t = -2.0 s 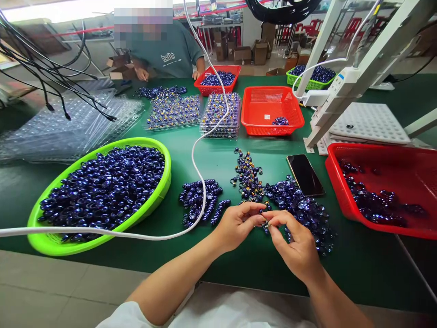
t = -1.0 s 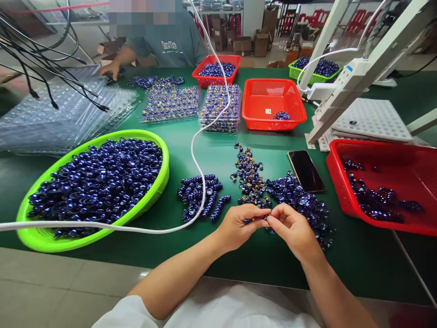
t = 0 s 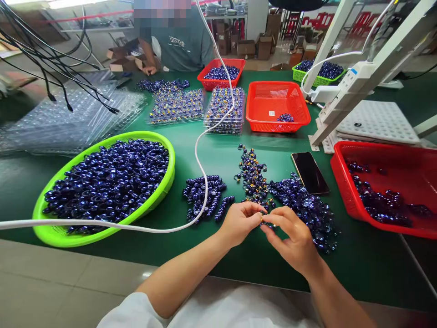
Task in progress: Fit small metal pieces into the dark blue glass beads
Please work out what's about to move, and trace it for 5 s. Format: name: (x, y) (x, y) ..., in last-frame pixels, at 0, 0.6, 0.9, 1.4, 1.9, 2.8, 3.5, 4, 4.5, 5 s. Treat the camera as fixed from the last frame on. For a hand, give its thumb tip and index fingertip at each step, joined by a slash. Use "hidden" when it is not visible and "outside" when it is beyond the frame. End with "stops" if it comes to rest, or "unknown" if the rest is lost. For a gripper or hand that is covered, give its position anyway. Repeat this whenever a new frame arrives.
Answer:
dark blue bead assembly with metal piece: (262, 220) (268, 217) (269, 215) (266, 221) (268, 222) (269, 222) (271, 222) (269, 223) (263, 213) (269, 223)
left hand: (266, 218)/(267, 215) (271, 216)/(273, 209) (270, 219)/(273, 210) (268, 216)/(269, 216) (268, 214)/(270, 212) (266, 219)/(274, 213) (269, 220)/(272, 217) (268, 219)/(271, 217) (261, 210)/(264, 206) (271, 223)/(271, 219)
right hand: (268, 225)/(262, 219) (274, 217)/(272, 221) (272, 215)/(274, 220) (277, 227)/(267, 222) (279, 224)/(272, 221) (277, 221)/(269, 217) (275, 220)/(272, 220) (293, 214)/(289, 213) (288, 209)/(287, 213) (282, 219)/(284, 228)

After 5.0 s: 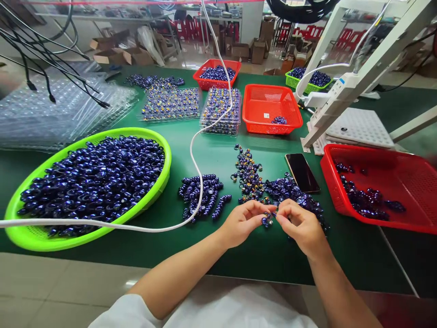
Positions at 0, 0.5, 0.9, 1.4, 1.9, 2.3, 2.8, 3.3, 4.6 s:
dark blue bead assembly with metal piece: (266, 220) (262, 210) (261, 208) (264, 212) (263, 215) (266, 215) (269, 217) (269, 218) (264, 218)
left hand: (269, 219)/(269, 215) (264, 210)/(262, 206) (262, 206)/(262, 203) (265, 210)/(264, 204) (264, 211)/(264, 205) (262, 214)/(267, 207) (265, 216)/(271, 212) (265, 219)/(274, 214) (274, 234)/(274, 214)
right hand: (278, 216)/(280, 224) (272, 214)/(269, 208) (273, 216)/(270, 213) (270, 214)/(267, 210) (269, 216)/(267, 211) (271, 216)/(267, 211) (271, 217)/(266, 210) (270, 216)/(265, 212) (266, 222)/(262, 219)

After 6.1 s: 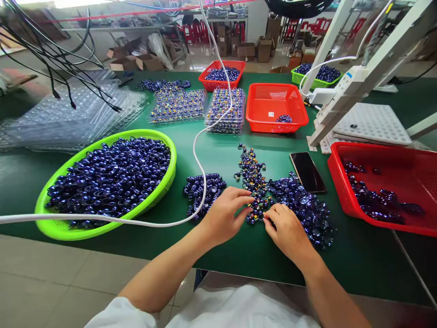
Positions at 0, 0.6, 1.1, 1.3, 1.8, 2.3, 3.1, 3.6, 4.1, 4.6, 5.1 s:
dark blue bead with gold insert: hidden (260, 205) (269, 207) (270, 205) (270, 210) (270, 219) (266, 219) hidden hidden hidden hidden
left hand: (251, 207)/(257, 201) (257, 202)/(262, 199) (273, 217)/(272, 207) (269, 216)/(269, 207) (270, 218)/(266, 210) (269, 229)/(272, 225) (265, 226)/(269, 226) (236, 197)/(237, 197) (246, 200)/(246, 196) (270, 202)/(270, 197) (267, 207)/(269, 201)
right hand: (267, 218)/(265, 220) (265, 217)/(263, 220) (276, 208)/(274, 213) (275, 211)/(274, 214) (274, 219)/(275, 220) (262, 226)/(266, 213) (271, 221)/(270, 222) (272, 219)/(272, 221) (273, 219)/(272, 220) (273, 222)/(271, 218) (280, 215)/(276, 212)

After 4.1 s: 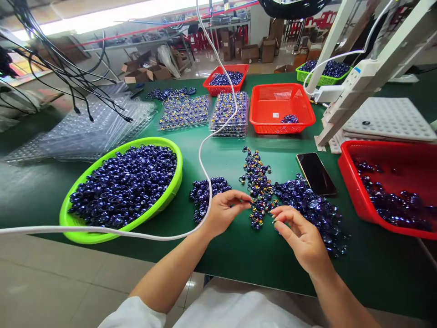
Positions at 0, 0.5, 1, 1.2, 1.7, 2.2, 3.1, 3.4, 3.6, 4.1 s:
dark blue bead assembly with metal piece: hidden (272, 205) (270, 210) (277, 218) (276, 219) (275, 217) (270, 221) (268, 224) (270, 227) (275, 223)
left hand: (250, 205)/(250, 201) (274, 207)/(275, 201) (272, 212)/(274, 206) (277, 219)/(280, 213) (277, 224)/(281, 214) (276, 221)/(282, 214) (272, 219)/(276, 216) (274, 217)/(276, 216) (275, 217)/(278, 216) (276, 222)/(280, 212)
right hand: (278, 224)/(277, 226) (279, 228)/(276, 224) (285, 220)/(281, 217) (283, 218)/(280, 221) (279, 219)/(280, 221) (277, 218)/(278, 219) (276, 224)/(271, 223) (276, 226)/(269, 223) (275, 224)/(272, 224) (278, 218)/(279, 220)

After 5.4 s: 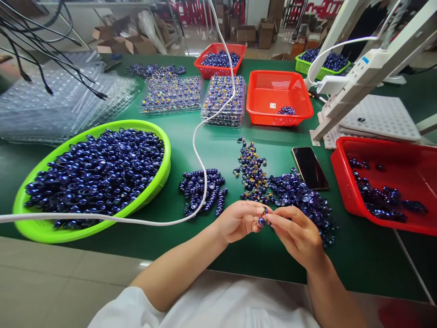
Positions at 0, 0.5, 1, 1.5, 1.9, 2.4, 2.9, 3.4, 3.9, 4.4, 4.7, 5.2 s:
dark blue bead assembly with metal piece: (263, 218) (270, 217) (270, 216) (271, 216) (272, 217) (272, 218) (274, 220) (266, 212) (265, 205) (266, 208) (266, 210) (272, 214)
left hand: (266, 212)/(272, 212) (270, 211)/(273, 209) (270, 216)/(276, 207) (266, 215)/(279, 206) (267, 216)/(279, 207) (270, 216)/(272, 213) (272, 219)/(275, 219) (267, 211)/(268, 209) (265, 206)/(265, 204) (268, 208)/(267, 202) (267, 208)/(266, 202) (267, 213)/(272, 207)
right hand: (276, 224)/(268, 216) (278, 220)/(274, 215) (278, 220)/(273, 212) (278, 218)/(273, 212) (278, 216)/(273, 213) (277, 216)/(274, 215) (276, 218)/(273, 218) (303, 211)/(298, 209) (280, 204)/(278, 205) (272, 215)/(270, 210) (274, 216)/(272, 209) (276, 213)/(275, 207)

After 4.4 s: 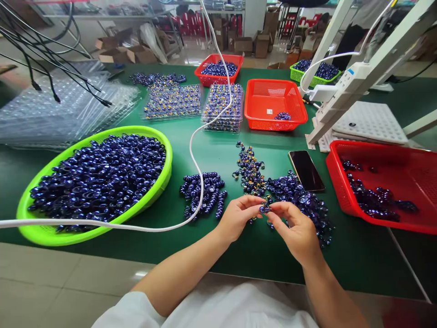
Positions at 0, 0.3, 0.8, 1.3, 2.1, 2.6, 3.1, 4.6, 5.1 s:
dark blue bead assembly with metal piece: (264, 209) (265, 210) (270, 214) (272, 218) (271, 212) (269, 213) (266, 217) hidden hidden
dark blue bead with gold insert: hidden hidden hidden hidden hidden hidden hidden (253, 211) (270, 212)
left hand: (266, 208)/(265, 203) (266, 208)/(264, 203) (266, 213)/(269, 207) (268, 217)/(272, 214) (271, 216)/(269, 212) (269, 214)/(267, 212) (275, 226)/(274, 215) (255, 218)/(261, 204) (271, 220)/(271, 213)
right hand: (270, 215)/(268, 211) (272, 215)/(270, 210) (273, 213)/(273, 207) (272, 217)/(266, 210) (276, 214)/(270, 205) (272, 217)/(268, 209) (269, 219)/(262, 211) (273, 221)/(270, 223) (276, 220)/(274, 202)

